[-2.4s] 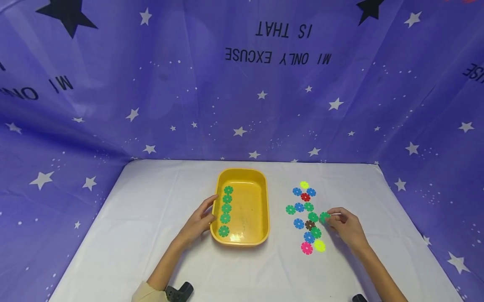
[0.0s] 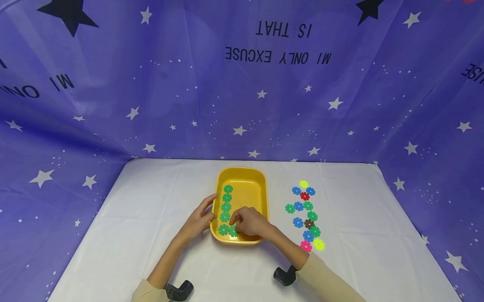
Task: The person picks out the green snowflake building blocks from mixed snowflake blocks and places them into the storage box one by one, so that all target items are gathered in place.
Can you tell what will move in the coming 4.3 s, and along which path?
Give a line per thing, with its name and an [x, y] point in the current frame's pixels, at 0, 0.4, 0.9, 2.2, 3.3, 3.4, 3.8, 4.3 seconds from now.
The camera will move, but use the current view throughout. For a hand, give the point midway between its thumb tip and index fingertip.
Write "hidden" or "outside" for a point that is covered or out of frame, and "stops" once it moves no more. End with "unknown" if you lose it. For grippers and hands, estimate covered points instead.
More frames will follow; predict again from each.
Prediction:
green snowflake block: [315, 232] [315, 232] hidden [316, 225] [270, 212] [261, 210] [241, 211] [236, 214]
right hand: [234, 228] [244, 215] [307, 227] [318, 229] [271, 210] [261, 209] [240, 209] [235, 213]

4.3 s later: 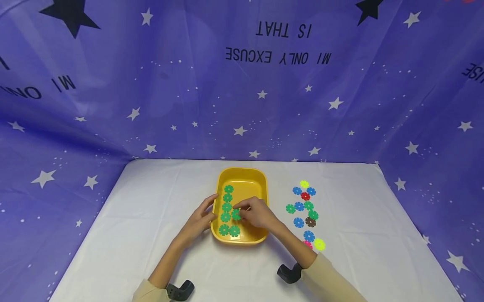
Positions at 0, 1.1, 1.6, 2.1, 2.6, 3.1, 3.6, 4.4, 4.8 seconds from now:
green snowflake block: [313, 215] [313, 215] [313, 215] [313, 215] [313, 215] [313, 214] [312, 212] [253, 203] [241, 203]
right hand: [235, 213] [236, 218] [235, 213] [264, 198] [312, 209] [313, 215] [313, 212] [253, 201] [242, 202]

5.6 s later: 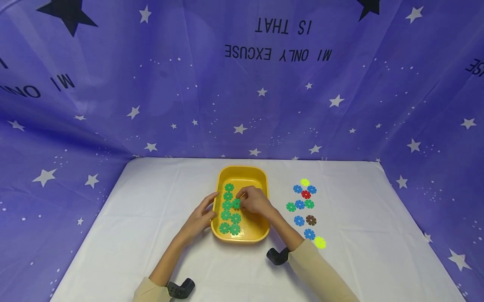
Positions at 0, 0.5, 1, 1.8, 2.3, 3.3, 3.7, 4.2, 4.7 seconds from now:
green snowflake block: [309, 204] [309, 204] [309, 204] [309, 204] [309, 204] [305, 197] [272, 189] [240, 191] [236, 195]
right hand: [239, 203] [238, 205] [255, 194] [312, 206] [312, 206] [307, 196] [273, 186] [240, 189] [236, 194]

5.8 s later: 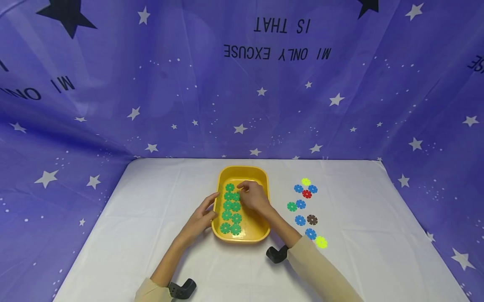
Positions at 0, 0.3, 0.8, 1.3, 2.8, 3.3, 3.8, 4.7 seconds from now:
green snowflake block: [292, 206] [292, 206] [292, 206] [292, 206] [258, 189] [242, 184] stops
right hand: [238, 191] [248, 186] [289, 199] [293, 207] [258, 187] [242, 183] stops

